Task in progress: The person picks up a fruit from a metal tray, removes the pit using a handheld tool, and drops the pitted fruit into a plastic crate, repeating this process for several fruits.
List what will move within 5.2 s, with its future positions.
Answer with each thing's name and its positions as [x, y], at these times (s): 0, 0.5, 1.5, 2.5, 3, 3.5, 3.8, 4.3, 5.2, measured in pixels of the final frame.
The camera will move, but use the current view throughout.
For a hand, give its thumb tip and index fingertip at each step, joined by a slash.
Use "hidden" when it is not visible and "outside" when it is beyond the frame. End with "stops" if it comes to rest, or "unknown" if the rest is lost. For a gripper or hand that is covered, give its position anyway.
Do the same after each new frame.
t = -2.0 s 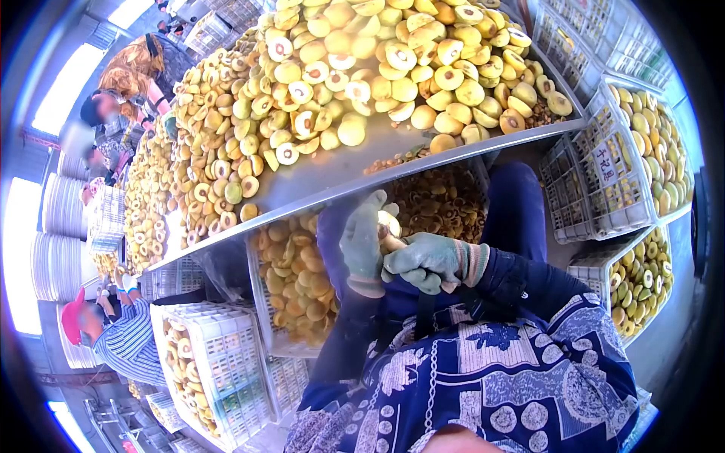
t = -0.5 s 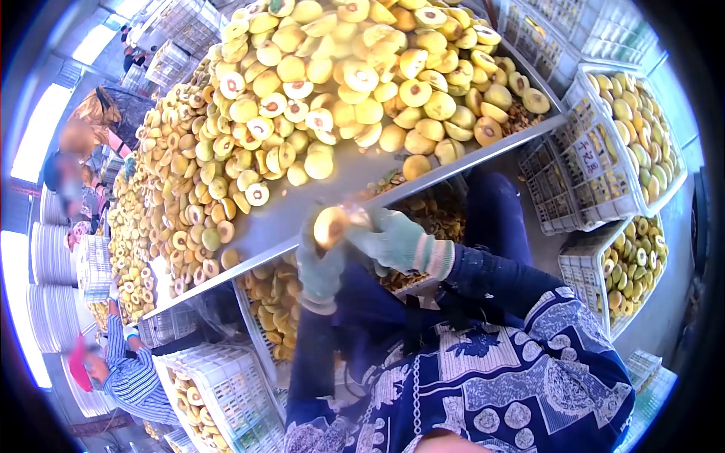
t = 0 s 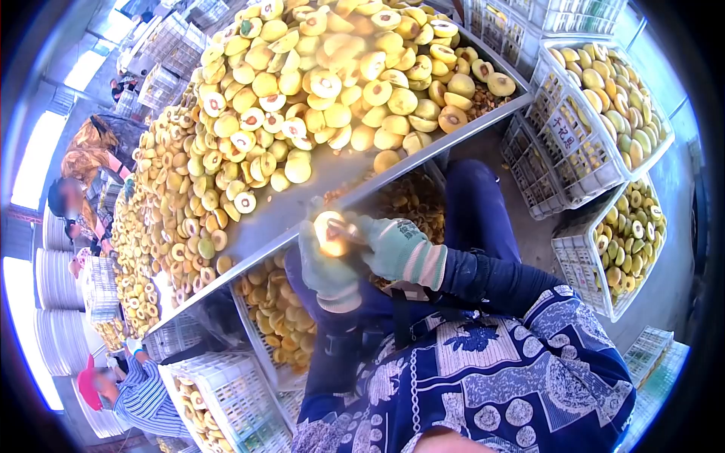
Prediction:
metal pitting tool with wooden handle: [353, 236] [358, 257] [386, 235] [349, 219] [359, 231] [374, 235] [384, 238] [375, 238] [360, 238]
yellow peach half: [331, 233] [340, 245] hidden hidden hidden hidden hidden hidden hidden
yellow peach half: hidden hidden hidden [307, 209] [340, 227] [356, 225] [366, 223] [393, 236] hidden
left hand: [297, 226]/[318, 201] [305, 233]/[325, 214] [243, 259]/[255, 258] [305, 203]/[303, 190] [306, 219]/[318, 192] [355, 210]/[360, 204] [361, 211]/[360, 193] [389, 226]/[383, 200] [251, 264]/[252, 258]
right hand: [357, 248]/[347, 214] [364, 272]/[363, 251] [384, 251]/[402, 261] [341, 236]/[345, 224] [359, 246]/[349, 212] [381, 254]/[376, 248] [394, 258]/[390, 251] [396, 280]/[405, 283] [352, 253]/[354, 263]

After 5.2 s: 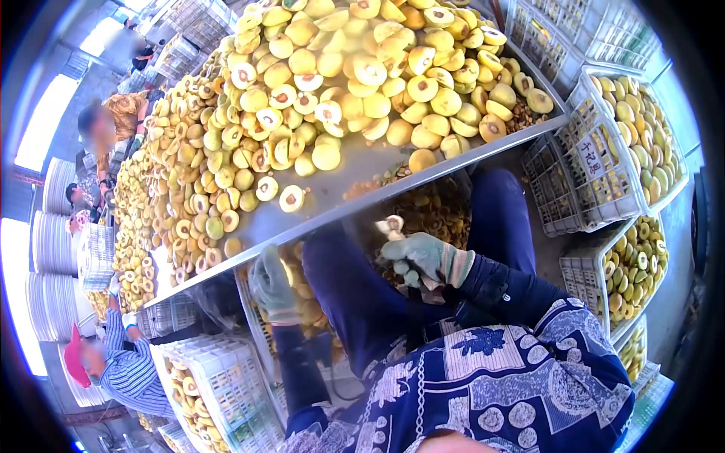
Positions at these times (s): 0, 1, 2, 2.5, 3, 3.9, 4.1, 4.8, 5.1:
metal pitting tool with wooden handle: [394, 234] [389, 239] [427, 253] [418, 269] [410, 245] [398, 210] [400, 226] [421, 259] [412, 261]
yellow peach half: [292, 198] [363, 239] [408, 240] [404, 243] hidden hidden hidden hidden hidden
yellow peach half: [326, 155] [326, 155] [326, 155] [326, 155] [326, 155] [356, 199] [381, 221] [407, 237] [360, 254]
left hand: [269, 249]/[269, 242] [334, 233]/[359, 200] [391, 208]/[418, 205] [382, 225]/[400, 212] [274, 262]/[275, 253] [333, 182]/[357, 173] [360, 203]/[377, 182] [390, 220]/[401, 205] [350, 236]/[346, 222]
right hand: [385, 249]/[384, 260] [374, 254]/[380, 243] [426, 274]/[425, 269] [415, 291]/[427, 301] [402, 264]/[405, 277] [389, 241]/[394, 225] [401, 241]/[405, 221] [418, 278]/[424, 292] [428, 269]/[435, 293]

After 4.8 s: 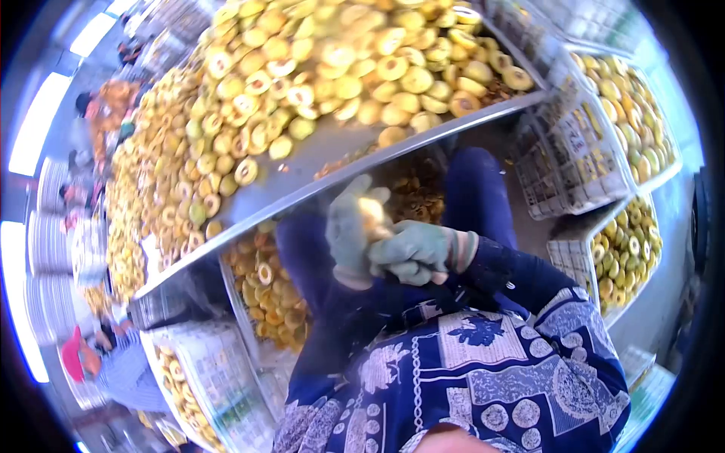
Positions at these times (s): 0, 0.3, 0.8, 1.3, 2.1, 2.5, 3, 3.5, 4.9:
metal pitting tool with wooden handle: [381, 233] [367, 234] [374, 200] [334, 184] [373, 216] [383, 219] [385, 218] [395, 221] [372, 221]
yellow peach half: [370, 213] [322, 232] hidden hidden hidden hidden hidden hidden hidden
yellow peach half: [246, 171] [246, 171] [246, 171] [287, 181] [355, 208] [365, 210] [374, 207] [381, 212] hidden
left hand: [349, 195]/[363, 181] [312, 212]/[310, 200] [239, 179]/[221, 178] [286, 170]/[286, 159] [329, 191]/[346, 172] [361, 190]/[361, 177] [358, 187]/[370, 175] [378, 176]/[405, 184] [258, 226]/[266, 222]
right hand: [377, 252]/[385, 268] [385, 242]/[391, 267] [365, 215]/[378, 225] [319, 192]/[327, 192] [372, 231]/[376, 211] [381, 234]/[386, 225] [383, 232]/[384, 227] [403, 239]/[402, 223] [362, 236]/[364, 250]

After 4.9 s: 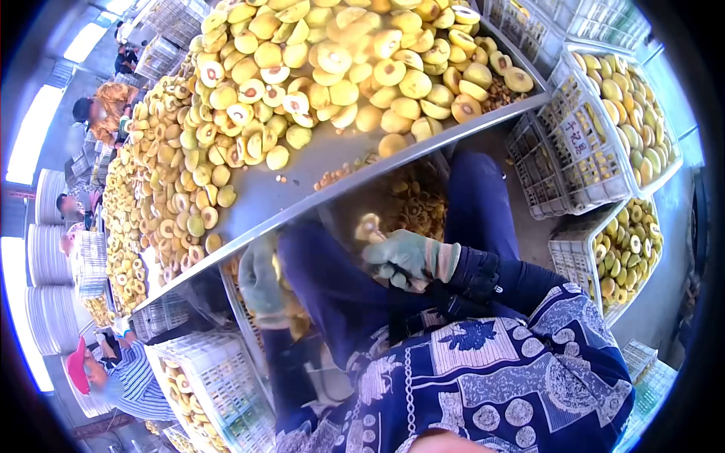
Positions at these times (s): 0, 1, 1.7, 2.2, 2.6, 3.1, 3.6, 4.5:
metal pitting tool with wooden handle: [375, 236] [349, 197] [376, 222] [390, 229] [380, 241] [378, 249] [379, 254] [382, 267]
yellow peach half: [278, 157] [329, 187] [358, 214] [367, 222] [367, 235] [369, 239] [369, 242] [370, 253]
left hand: [258, 243]/[266, 238] [308, 178]/[332, 166] [337, 202]/[352, 179] [335, 205]/[353, 182] [338, 219]/[345, 195] [342, 219]/[359, 197] [341, 227]/[354, 203] [346, 238]/[362, 223]
right hand: [366, 252]/[368, 266] [347, 209]/[349, 190] [376, 235]/[376, 219] [388, 245]/[392, 231] [380, 258]/[384, 237] [381, 268]/[377, 257] [378, 267]/[377, 250] [384, 289]/[400, 293]

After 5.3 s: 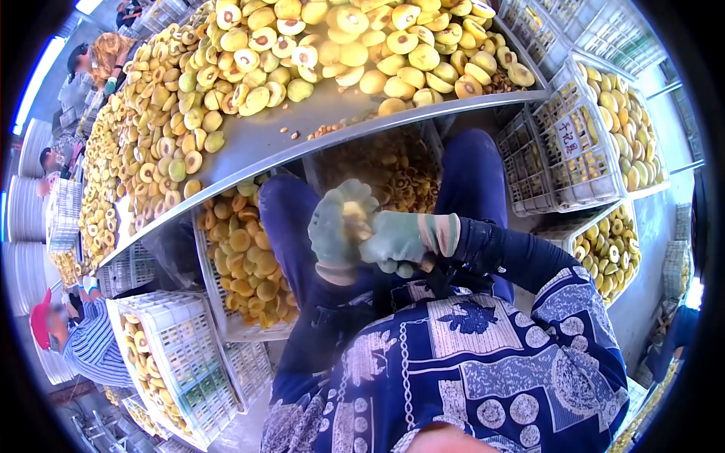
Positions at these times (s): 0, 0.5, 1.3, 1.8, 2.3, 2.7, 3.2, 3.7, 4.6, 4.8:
metal pitting tool with wooden handle: [362, 229] [354, 226] [379, 169] [433, 153] [396, 142] [387, 161] [381, 200] [414, 180] [407, 149] [402, 119]
yellow peach half: [392, 108] [392, 108] [392, 108] [390, 113] [387, 122] [384, 152] [399, 165] [367, 166] hidden hidden
yellow peach half: hidden hidden hidden hidden hidden hidden hidden hidden [310, 72] [317, 88]
left hand: [327, 190]/[351, 180] [331, 172]/[344, 168] [261, 177]/[259, 173] [397, 103]/[373, 97] [362, 95]/[403, 99] [369, 125]/[385, 117] [378, 135]/[400, 139] [389, 159]/[368, 136] [317, 70]/[301, 58] [326, 81]/[322, 82]
right hand: [364, 252]/[370, 256] [356, 235]/[356, 258] [365, 179]/[366, 193] [420, 160]/[416, 173] [392, 148]/[393, 128] [393, 185]/[396, 158] [385, 215]/[384, 209] [417, 194]/[415, 220] [398, 162]/[405, 177] [386, 126]/[384, 138]

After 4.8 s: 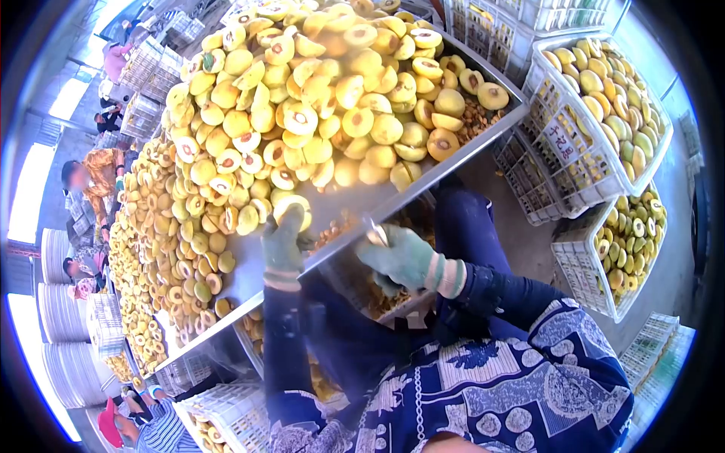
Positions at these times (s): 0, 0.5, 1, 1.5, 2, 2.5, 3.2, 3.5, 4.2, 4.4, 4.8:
metal pitting tool with wooden handle: [376, 234] [374, 292] [380, 286] [385, 291] [387, 301] [383, 307] [383, 262] [366, 263] [367, 295] [370, 302] [385, 309]
yellow peach half: [292, 213] [369, 271] [363, 288] [372, 288] [378, 290] [325, 312] hidden hidden hidden hidden hidden
yellow peach half: hidden hidden hidden hidden hidden hidden [231, 185] [264, 225] [353, 293] [355, 297] [370, 299]
left hand: [296, 205]/[294, 202] [343, 267]/[355, 243] [339, 279]/[345, 250] [355, 275]/[351, 251] [354, 271]/[370, 256] [324, 296]/[314, 290] [259, 195]/[233, 199] [250, 217]/[265, 214] [324, 299]/[333, 264] [325, 296]/[343, 267] [344, 282]/[366, 265]
right hand: [362, 251]/[365, 259] [374, 295]/[370, 279] [383, 301]/[379, 270] [388, 304]/[382, 285] [395, 321]/[397, 322] [381, 322]/[390, 339] [375, 279]/[381, 288] [359, 283]/[368, 289] [368, 311]/[370, 287] [375, 318]/[371, 291] [384, 330]/[385, 328]

